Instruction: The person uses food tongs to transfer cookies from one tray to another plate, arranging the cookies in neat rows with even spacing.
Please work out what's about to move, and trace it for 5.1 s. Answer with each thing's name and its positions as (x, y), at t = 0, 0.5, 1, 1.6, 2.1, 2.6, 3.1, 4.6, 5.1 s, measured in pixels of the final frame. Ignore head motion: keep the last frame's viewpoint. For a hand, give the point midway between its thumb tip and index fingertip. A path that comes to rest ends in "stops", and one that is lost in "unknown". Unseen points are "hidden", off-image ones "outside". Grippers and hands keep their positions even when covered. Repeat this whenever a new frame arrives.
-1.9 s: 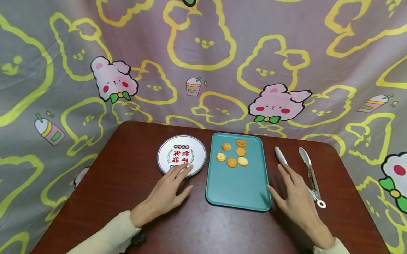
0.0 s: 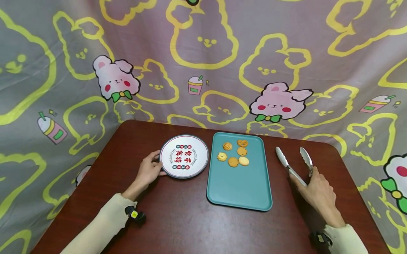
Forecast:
metal food tongs: (301, 174) (302, 174) (303, 174) (300, 168) (288, 169) (277, 171) (269, 173) (266, 172) (265, 170)
right hand: (303, 174) (303, 175) (305, 173) (303, 170) (291, 171) (280, 175) (273, 175) (271, 174) (271, 172)

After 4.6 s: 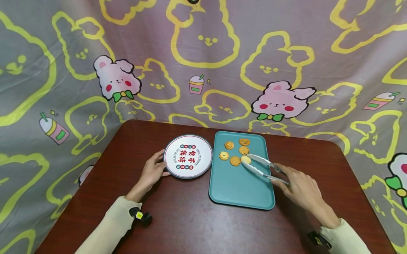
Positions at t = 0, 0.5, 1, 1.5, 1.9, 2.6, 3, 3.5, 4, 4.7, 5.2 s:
metal food tongs: (268, 171) (268, 169) (257, 165) (241, 160) (229, 159) (217, 155) (209, 152) (201, 150) (198, 150) (198, 152) (201, 153)
pale yellow round cookie: (245, 159) (245, 158) (234, 156) (219, 153) (208, 153) (195, 151) (187, 150) (180, 149) (177, 148) stops
right hand: (273, 173) (273, 171) (261, 168) (245, 164) (233, 162) (219, 156) (209, 153) (201, 151) (197, 150) (198, 151) (203, 153)

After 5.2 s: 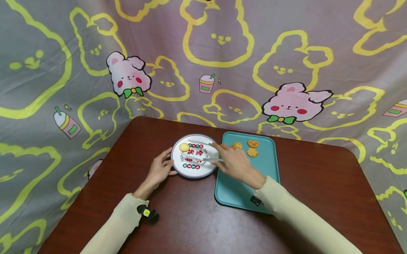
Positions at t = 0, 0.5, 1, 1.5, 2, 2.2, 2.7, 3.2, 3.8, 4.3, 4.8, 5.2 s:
metal food tongs: (209, 153) (217, 156) (234, 158) (248, 162) (256, 166) (258, 168) (263, 172) (264, 173) (264, 173) (261, 171) (258, 169) (250, 165)
golden brown round cookie: (242, 162) (242, 162) (242, 162) (242, 162) (242, 162) (242, 162) (242, 162) (242, 162) (242, 163) (239, 162) (237, 159) (229, 155)
right hand: (211, 153) (220, 156) (237, 161) (253, 165) (262, 171) (265, 172) (267, 176) (269, 177) (269, 177) (266, 177) (263, 173) (254, 169)

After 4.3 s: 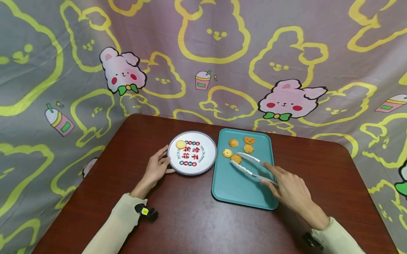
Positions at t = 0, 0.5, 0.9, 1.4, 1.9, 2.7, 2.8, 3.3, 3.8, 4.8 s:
metal food tongs: (258, 168) (255, 165) (246, 162) (232, 158) (225, 155) (216, 152) (215, 152) (215, 150) (213, 149) (218, 147)
golden brown round cookie: (236, 159) (233, 156) (225, 152) (211, 151) (204, 149) (195, 146) (195, 146) (194, 146) stops
right hand: (262, 173) (259, 169) (250, 166) (235, 162) (227, 158) (216, 153) (216, 153) (214, 151) (213, 150) (220, 149)

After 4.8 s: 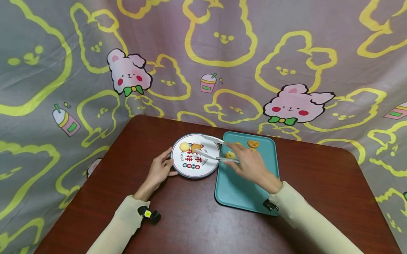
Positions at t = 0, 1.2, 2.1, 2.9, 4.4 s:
metal food tongs: (222, 150) (259, 156) (268, 164) (271, 165) (256, 162)
golden cookie with dark specks: (253, 152) (253, 152) (253, 152) (253, 153) (236, 151)
right hand: (224, 153) (265, 159) (276, 168) (277, 168) (261, 165)

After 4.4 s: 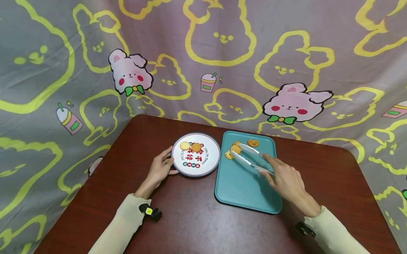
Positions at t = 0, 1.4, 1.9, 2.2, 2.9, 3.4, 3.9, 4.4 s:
metal food tongs: (256, 161) (230, 155) (228, 154) (228, 154) (228, 154) (241, 150) (254, 151) (263, 152)
golden cookie with dark specks: (236, 150) (211, 148) stops
right hand: (261, 164) (234, 157) (230, 155) (228, 154) (230, 154) (243, 153) (259, 153) (268, 153)

